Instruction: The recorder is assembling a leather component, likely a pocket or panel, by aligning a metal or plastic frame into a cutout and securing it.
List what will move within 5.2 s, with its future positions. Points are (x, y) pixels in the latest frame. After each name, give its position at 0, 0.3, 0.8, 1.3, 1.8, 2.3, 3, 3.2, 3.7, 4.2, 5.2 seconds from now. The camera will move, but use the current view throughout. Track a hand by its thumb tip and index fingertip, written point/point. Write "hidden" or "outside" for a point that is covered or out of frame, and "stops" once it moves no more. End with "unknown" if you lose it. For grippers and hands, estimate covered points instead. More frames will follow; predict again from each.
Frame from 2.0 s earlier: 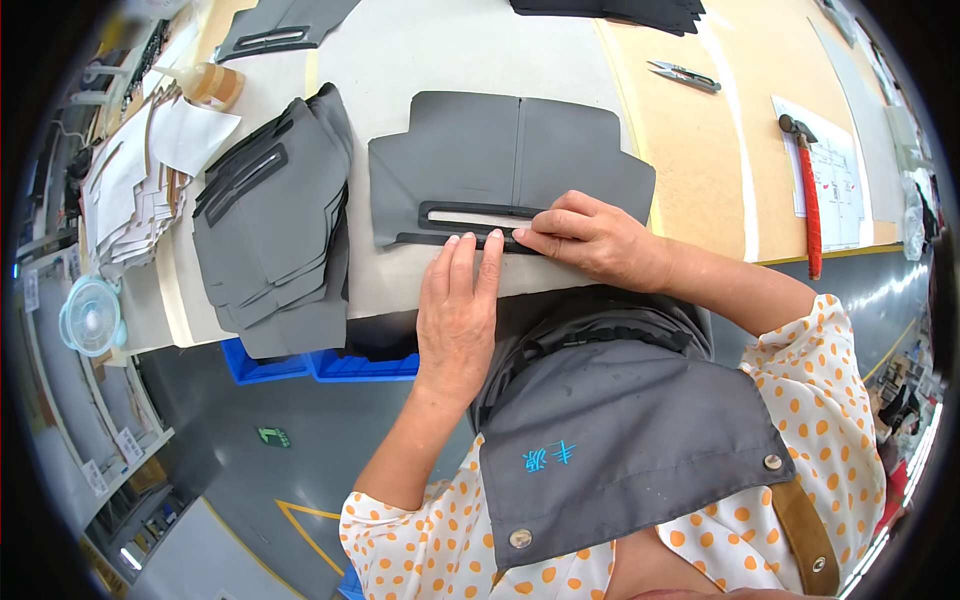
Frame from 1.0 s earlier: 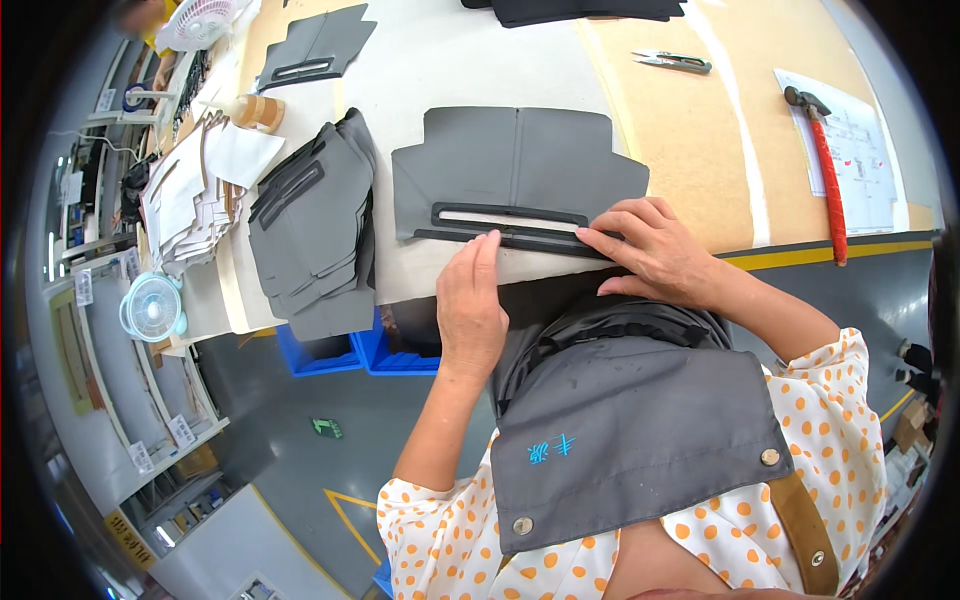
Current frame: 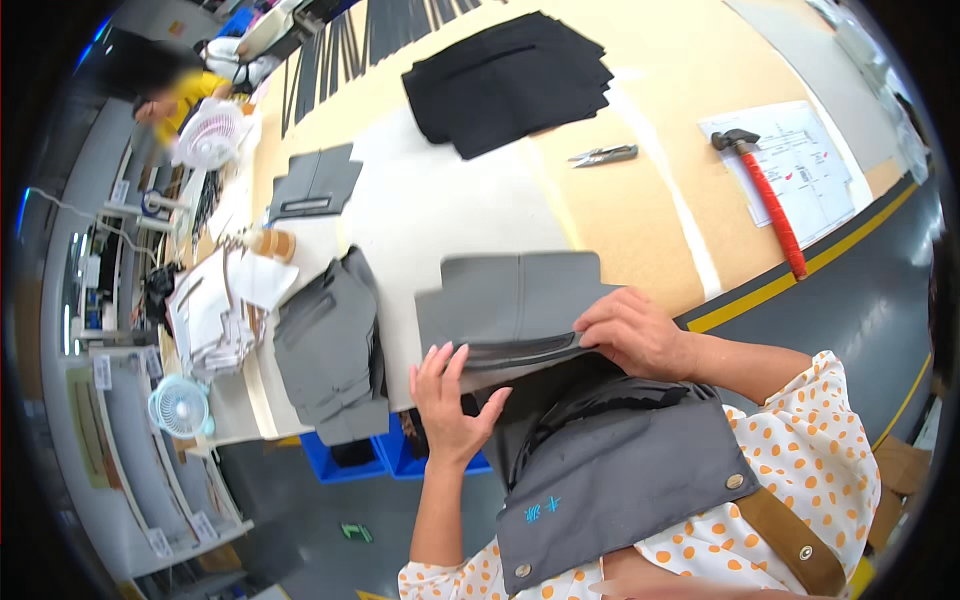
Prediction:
grey leather panel with slot and black backing: (519, 307) (539, 187) (495, 133) stops
grey leather panel with slot and black backing: (326, 339) (326, 339) (326, 339) (344, 331) (235, 327) (494, 282) (520, 297) (516, 296) stops
metal thread snips: (605, 156) (605, 156) (605, 156) (605, 156) (604, 150) (647, 113) (515, 267) (515, 268) (520, 271) (515, 311) (511, 277)
left hand: (487, 382)/(466, 350) (431, 202)/(413, 189) (385, 261)/(375, 239) (330, 304)/(321, 293) (206, 346)/(208, 342) (411, 274)/(426, 266) (491, 316)/(496, 319) (490, 320)/(495, 321) (481, 320)/(493, 320) (483, 316)/(498, 315) (484, 314)/(494, 311)
right hand: (596, 340)/(589, 338) (598, 81)/(591, 74) (516, 134)/(500, 110) (644, 160)/(635, 148) (634, 156)/(629, 141) (668, 136)/(642, 124) (507, 276)/(504, 291) (508, 278)/(511, 294) (520, 281)/(513, 278) (545, 311)/(522, 292) (539, 291)/(527, 272)

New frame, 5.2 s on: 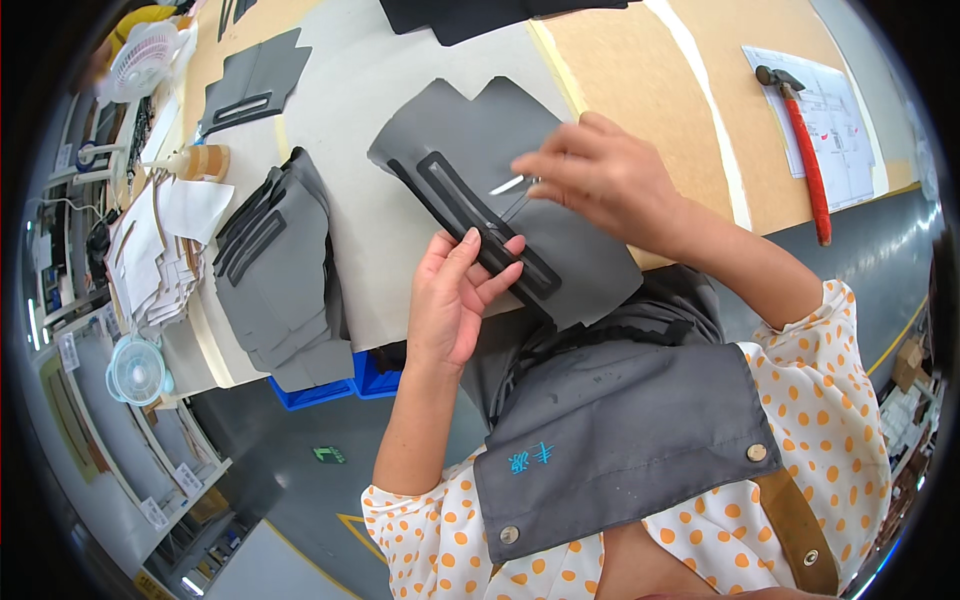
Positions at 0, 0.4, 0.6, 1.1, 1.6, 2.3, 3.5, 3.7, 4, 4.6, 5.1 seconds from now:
grey leather panel with slot and black backing: (502, 199) (500, 196) (498, 196) (510, 197) (509, 193) (522, 190) (525, 189) (525, 190) (526, 190) (533, 191) (518, 193)
metal thread snips: (518, 181) (517, 169) (509, 184) (527, 152) (515, 174) (510, 233) (510, 227) (509, 228) (510, 227) (511, 225) (511, 178)
left hand: (469, 227)/(481, 222) (447, 209)/(454, 207) (427, 180)/(430, 184) (430, 219)/(438, 219) (439, 231)/(465, 224) (447, 235)/(461, 223) (458, 236)/(467, 219) (458, 236)/(468, 219) (458, 234)/(469, 218) (459, 235)/(472, 220) (453, 249)/(475, 246)
right hand: (545, 200)/(530, 176) (507, 192)/(507, 162) (513, 205)/(508, 179) (509, 177)/(520, 162) (524, 194)/(512, 172) (522, 223)/(523, 236) stops

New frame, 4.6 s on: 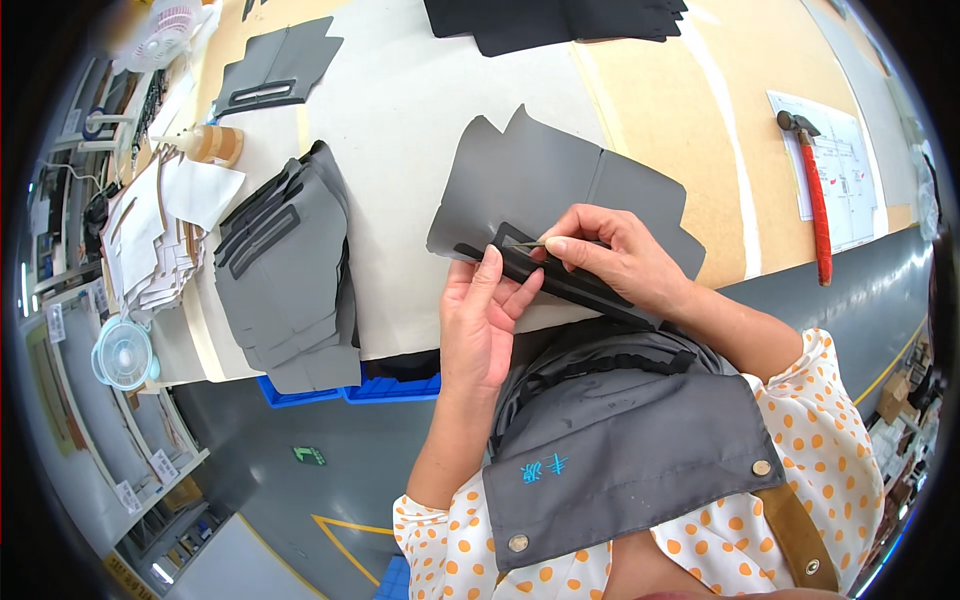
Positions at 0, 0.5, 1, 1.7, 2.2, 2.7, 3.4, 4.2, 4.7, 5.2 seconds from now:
grey leather panel with slot and black backing: (562, 213) (547, 213) (522, 194) (535, 197) (532, 196) (534, 197) (517, 211) (497, 229) (540, 257) (548, 283)
metal thread snips: (540, 244) (544, 197) (534, 185) (538, 271) (534, 270) (534, 271) (534, 272) (632, 230) (556, 281) (543, 199)
left hand: (485, 249)/(498, 235) (476, 262)/(498, 262) (468, 273)/(497, 267) (478, 274)/(502, 261) (473, 283)/(503, 262) (476, 283)/(505, 262) unknown
right hand: (553, 242)/(550, 253) (533, 208)/(539, 207) (519, 199)/(527, 199) (556, 264)/(563, 288) (552, 263)/(563, 290) (552, 263)/(562, 292) (550, 265)/(561, 291) (611, 259)/(619, 257) (569, 286)/(567, 270) (536, 234)/(547, 209)

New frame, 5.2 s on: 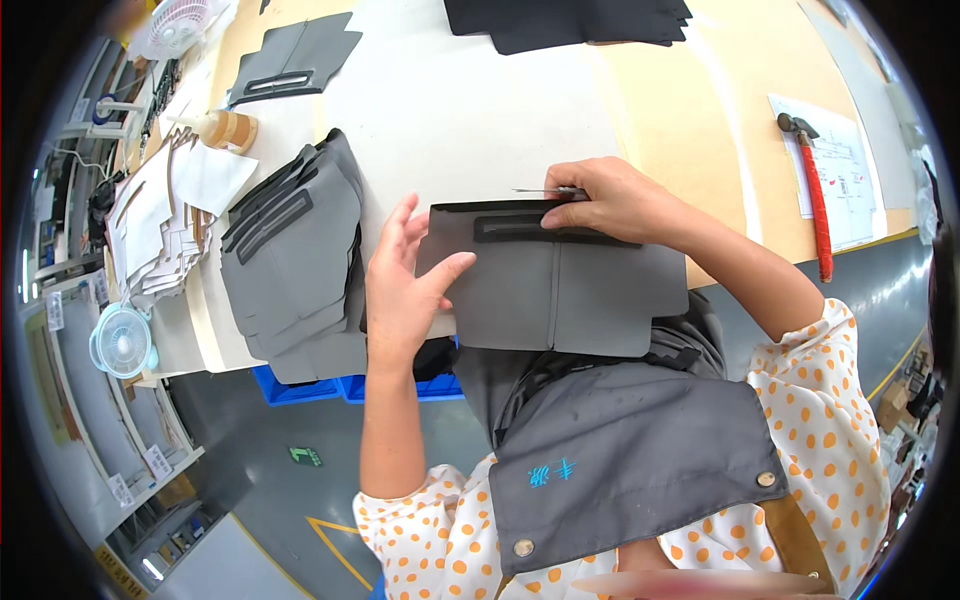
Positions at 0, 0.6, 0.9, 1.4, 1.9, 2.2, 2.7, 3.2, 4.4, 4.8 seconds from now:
grey leather panel with slot and black backing: (558, 274) (580, 285) (580, 293) (583, 281) (587, 278) (587, 275) (591, 271) (593, 272) (597, 273) (585, 273)
metal thread snips: (555, 192) (546, 199) (544, 209) (557, 226) (557, 235) (555, 238) (555, 239) (556, 241) (561, 244) (574, 187)
left hand: (470, 256)/(414, 198) (517, 254)/(511, 247) (526, 264)/(530, 253) (520, 250)/(520, 240) (524, 254)/(521, 241) (528, 253)/(524, 238) (526, 253)/(520, 240) (531, 253)/(525, 241) (532, 253)/(525, 241) (521, 249)/(517, 231)
right hand: (547, 225)/(558, 202) (539, 219)/(542, 212) (540, 219)/(544, 207) (587, 226)/(563, 234) (577, 236)/(573, 253) (576, 240)/(577, 257) (570, 239)/(569, 258) (570, 241)/(571, 258) (578, 241)/(575, 257) (563, 211)/(571, 199)

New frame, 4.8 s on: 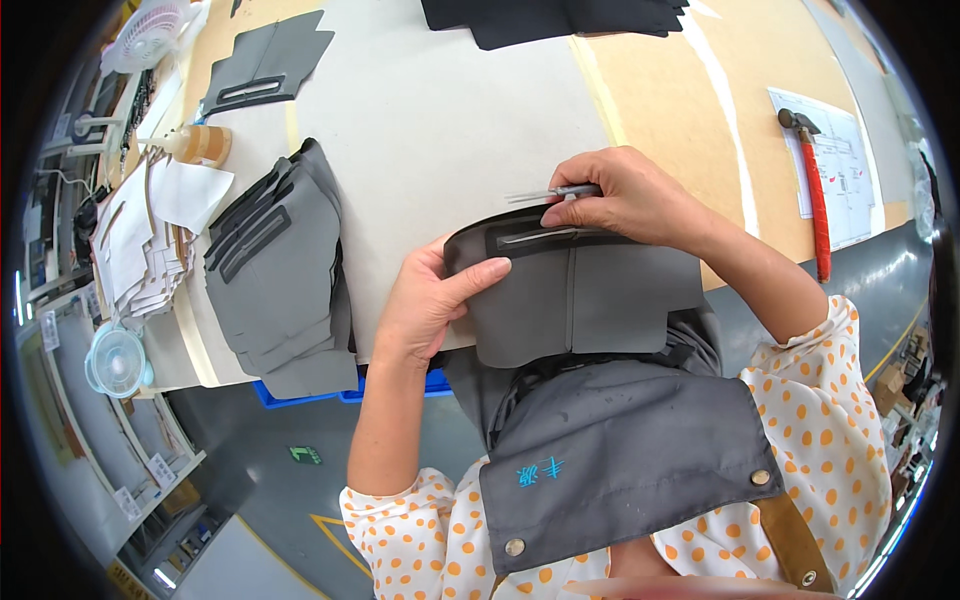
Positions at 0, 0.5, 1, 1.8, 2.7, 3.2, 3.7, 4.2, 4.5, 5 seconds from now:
grey leather panel with slot and black backing: (571, 282) (572, 287) (574, 284) (576, 286) (577, 282) (577, 281) (576, 282) (570, 281) (558, 246) (550, 242)
metal thread snips: (558, 192) (561, 196) (547, 239) (551, 244) (549, 244) (549, 243) (549, 244) (614, 160) (650, 136) (702, 106)
left hand: (504, 262)/(500, 240) (516, 276)/(513, 250) (521, 267)/(517, 244) (528, 271)/(521, 249) (531, 269)/(522, 250) (530, 266)/(517, 250) (532, 268)/(520, 250) (513, 258)/(501, 246) (489, 249)/(471, 240) (452, 256)/(443, 252)
right hand: (547, 220)/(555, 204) (550, 212)/(556, 203) (566, 233)/(575, 240) (558, 233)/(577, 247) (556, 234)/(580, 248) (558, 229)/(580, 251) (559, 231)/(581, 251) (635, 156)/(632, 168) (656, 156)/(655, 111) (640, 180)/(643, 170)

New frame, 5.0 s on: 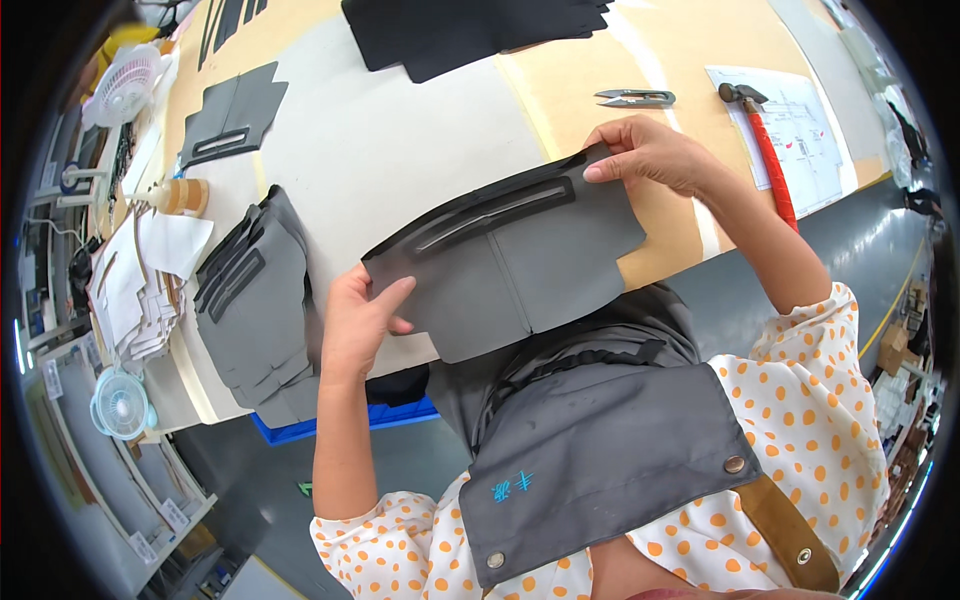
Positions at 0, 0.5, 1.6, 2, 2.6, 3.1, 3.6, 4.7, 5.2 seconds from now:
grey leather panel with slot and black backing: (502, 255) (504, 267) (557, 365) (485, 269) (462, 259) (467, 262) (466, 264) (469, 276) (470, 276)
left hand: (413, 279)/(406, 275) (409, 278)/(410, 270) (415, 413)/(456, 393) (348, 305)/(369, 293) (460, 280)/(452, 259) (468, 279)/(458, 260) (468, 278)/(460, 260) (389, 272)/(383, 275) (379, 278)/(378, 283)
right hand: (583, 183)/(588, 172) (569, 200)/(572, 195) (716, 266)/(706, 279) (548, 166)/(527, 181) (491, 192)/(503, 178) (508, 181)/(514, 178) (506, 174)/(514, 160) (471, 246)/(469, 237) (469, 247)/(470, 239)

